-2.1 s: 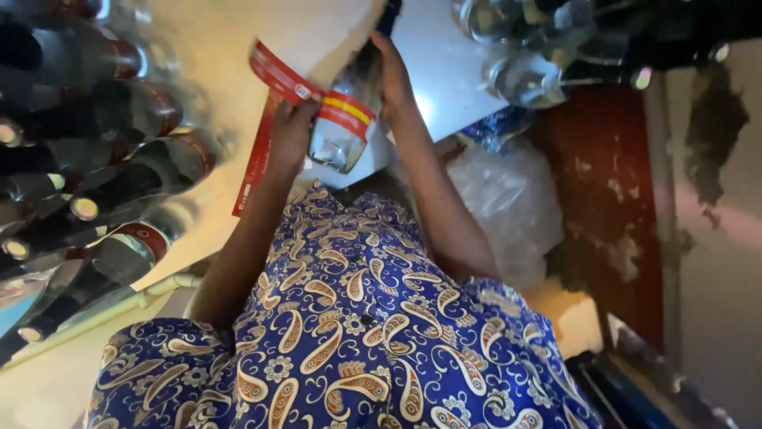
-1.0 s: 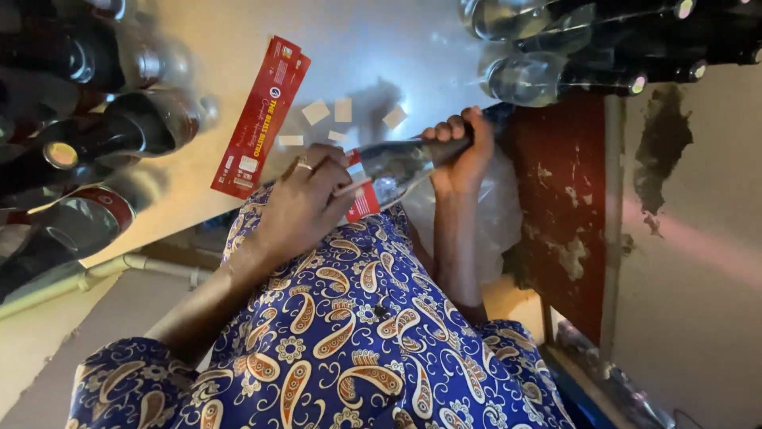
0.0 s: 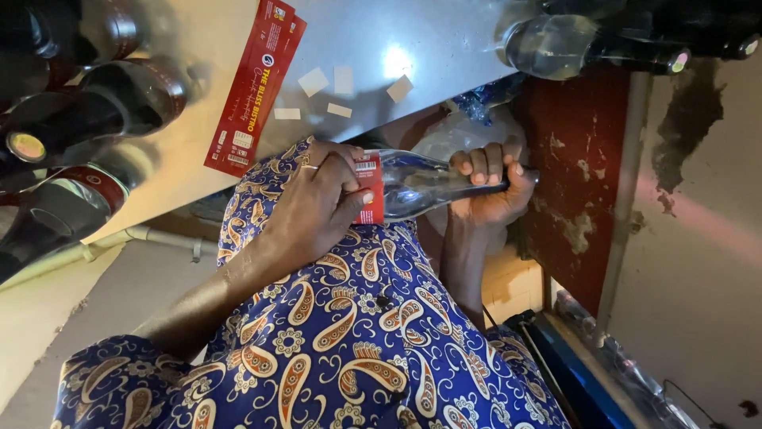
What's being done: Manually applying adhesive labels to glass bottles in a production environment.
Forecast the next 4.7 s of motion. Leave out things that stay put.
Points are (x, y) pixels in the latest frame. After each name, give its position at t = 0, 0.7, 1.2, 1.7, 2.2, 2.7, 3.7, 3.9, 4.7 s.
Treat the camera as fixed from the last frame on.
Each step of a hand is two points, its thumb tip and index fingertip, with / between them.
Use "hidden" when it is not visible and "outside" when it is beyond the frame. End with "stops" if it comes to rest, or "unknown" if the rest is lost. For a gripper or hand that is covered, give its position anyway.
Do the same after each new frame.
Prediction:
clear glass bottle with black neck: (411, 185) (406, 198) (384, 175) (79, 229) (124, 188) stops
red label strip: (368, 188) (363, 196) (355, 168) hidden hidden hidden hidden hidden hidden
red label strip: hidden hidden hidden hidden hidden (249, 89) (263, 87) (255, 98) (369, 47)
stack of red label strips: (255, 88) (255, 88) (255, 88) (255, 88) (255, 88) (251, 88) (272, 64) stops
left hand: (366, 195)/(348, 190) (391, 203)/(382, 133) (306, 152)/(306, 109) (232, 186)/(182, 161) (196, 179)/(192, 172) (244, 168)/(250, 163) (297, 0)/outside (289, 27)/(290, 13) (363, 60)/(366, 45)
right hand: (516, 165)/(513, 167) (522, 174)/(516, 174) (517, 147)/(518, 143) (93, 271)/(87, 254) (144, 254)/(84, 217) (287, 25)/(292, 24) (314, 19)/outside (320, 8)/(330, 24) (401, 61)/(412, 4)

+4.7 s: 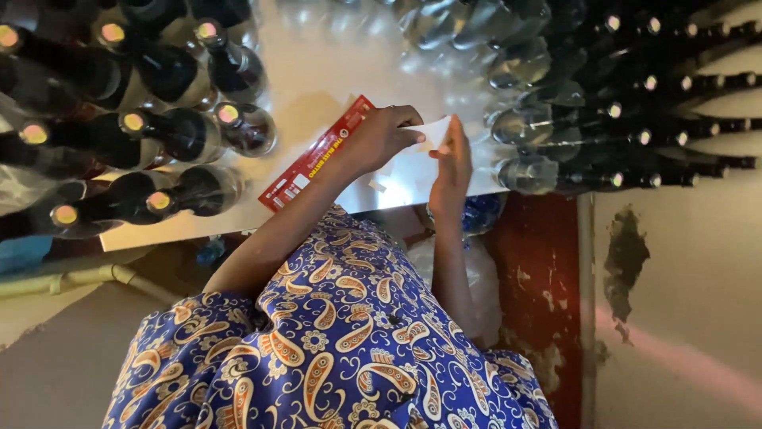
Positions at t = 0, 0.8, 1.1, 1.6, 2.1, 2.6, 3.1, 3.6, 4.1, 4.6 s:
clear glass bottle with black neck: hidden hidden hidden hidden hidden hidden hidden (451, 1) (424, 103) (418, 110)
red label strip: (423, 135) (390, 162) (409, 157) (407, 130) (445, 185) (433, 196) (408, 166) (464, 196) (410, 112) (388, 135)
left hand: (419, 140)/(422, 133) (424, 173)/(434, 166) (424, 165)/(428, 157) (390, 80)/(385, 78) (450, 195)/(462, 166) (441, 210)/(450, 189) (440, 213)/(455, 208) (465, 22)/outside (439, 97)/(412, 101) (402, 139)/(390, 130)
right hand: (442, 146)/(452, 118) (428, 184)/(453, 163) (466, 203)/(462, 188) (416, 207)/(416, 205) (483, 208)/(476, 196) (466, 204)/(449, 202) (484, 217)/(467, 207) (512, 218)/(510, 216) (475, 150)/(472, 150) (451, 154)/(450, 155)

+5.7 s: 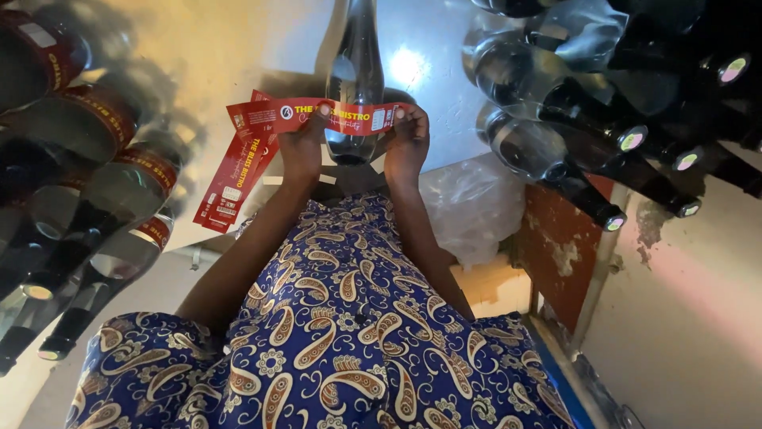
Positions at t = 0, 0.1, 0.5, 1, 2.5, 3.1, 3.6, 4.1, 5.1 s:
clear glass bottle with black neck: (354, 77) (354, 79) (347, 79) (331, 83) (365, 237) (374, 310) (375, 308) (374, 305) (174, 271)
red label strip: (319, 116) (320, 117) (311, 111) (297, 107) (340, 220) (351, 276) (347, 272) (349, 279) hidden
left hand: (325, 109)/(305, 97) (324, 110)/(305, 99) (317, 103)/(305, 97) (300, 92)/(316, 103) (334, 203)/(323, 197) (353, 288)/(341, 284) (332, 256)/(332, 259) (378, 261)/(371, 229) (275, 210)/(252, 195)
right hand: (401, 111)/(404, 108) (399, 110)/(403, 107) (381, 106)/(380, 97) (365, 95)/(362, 91) (476, 129)/(466, 141) (501, 237)/(497, 232) (499, 248)/(499, 241) (502, 244)/(499, 237) (152, 326)/(156, 325)

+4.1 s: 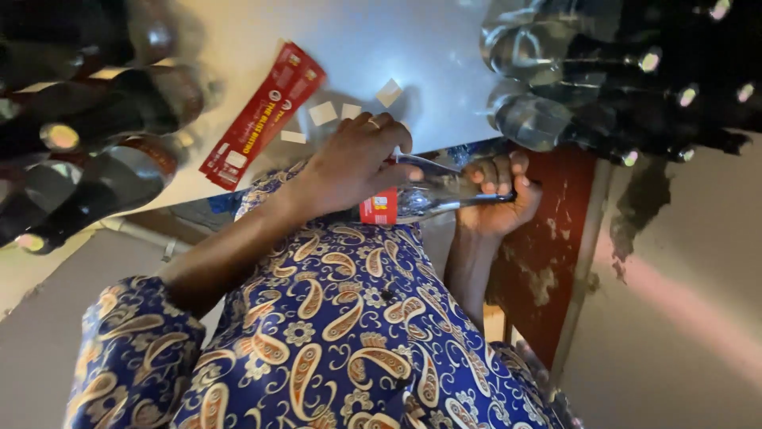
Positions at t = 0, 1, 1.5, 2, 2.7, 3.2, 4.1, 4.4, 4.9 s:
clear glass bottle with black neck: (423, 191) (194, 182) (169, 183) (138, 116) stops
red label strip: hidden hidden hidden (277, 112) (293, 126) (288, 110) (319, 139) (368, 133) (374, 122)
stack of red label strips: (262, 117) (262, 117) (262, 117) (280, 115) (274, 144) (271, 133) (316, 124) stops
left hand: (414, 178)/(405, 151) (281, 177)/(260, 159) (253, 173)/(252, 171) (276, 189)/(252, 164) (292, 46)/(280, 27) (286, 104)/(262, 83) (332, 59)/(335, 33) (390, 70)/(389, 66) (415, 111)/(415, 96)
right hand: (523, 180)/(520, 174) (162, 230)/(169, 225) (165, 220)/(125, 164) (298, 63)/(301, 50) (332, 56)/(319, 58) (312, 79)/(316, 46) (369, 87)/(341, 87) (439, 87)/(437, 31) (490, 100)/(478, 74)

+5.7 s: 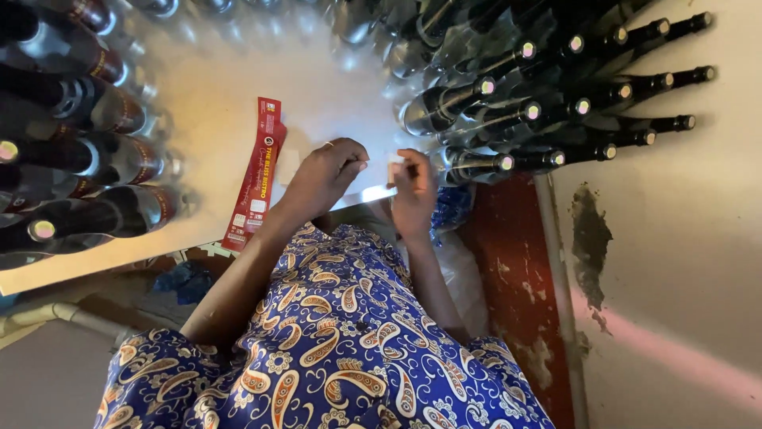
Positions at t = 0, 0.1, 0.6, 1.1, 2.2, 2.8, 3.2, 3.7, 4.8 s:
clear glass bottle with black neck: hidden hidden hidden outside outside outside outside outside (316, 50)
red label strip: (351, 174) (352, 168) (379, 170) (383, 143) (302, 125) (335, 134) (299, 112) (325, 132) (311, 140)
left hand: (357, 164)/(362, 159) (346, 157)/(349, 151) (391, 164)/(391, 138) (362, 31)/(350, 19) (297, 112)/(301, 103) (346, 111)/(354, 107) (347, 120)/(344, 107) (373, 154)/(371, 142) (346, 112)/(313, 105)
right hand: (397, 166)/(400, 156) (419, 174)/(421, 166) (419, 168)/(429, 160) (477, 153)/(479, 146) (395, 122)/(405, 95) (366, 116)/(379, 97) (394, 122)/(383, 115) (405, 160)/(415, 150) (402, 128)/(403, 120)

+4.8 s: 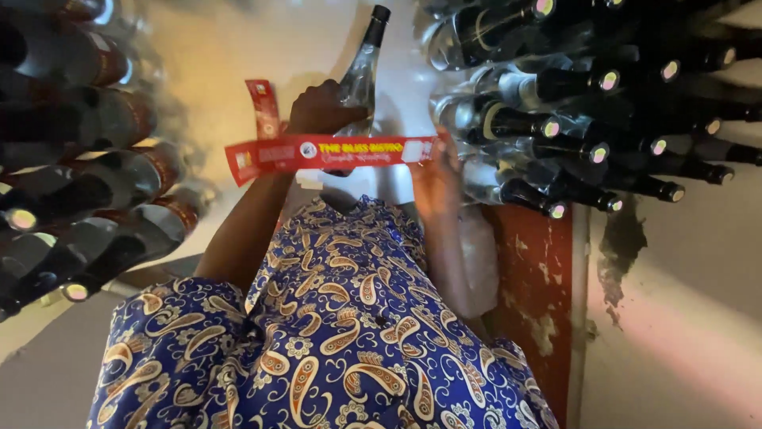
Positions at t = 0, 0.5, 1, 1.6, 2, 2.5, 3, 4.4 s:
clear glass bottle with black neck: (355, 95) (356, 86) (348, 71) (338, 77) (325, 85) (308, 101) (295, 166) (75, 292)
red label strip: (339, 153) (320, 138) (325, 142) (318, 146) (307, 138) (303, 130) (327, 159) (356, 221)
left hand: (378, 114)/(340, 98) (346, 148)/(345, 147) (332, 137)/(320, 143) (327, 138)/(320, 155) (307, 139)/(315, 141) (296, 125)/(307, 129) (301, 134)/(319, 141) (357, 216)/(348, 213)
right hand: (441, 147)/(442, 132) (404, 137)/(404, 138) (393, 137)/(392, 138) (380, 136)/(378, 136) (364, 116)/(358, 119) (349, 89)/(329, 83) (364, 44)/(342, 49) (514, 185)/(503, 182)

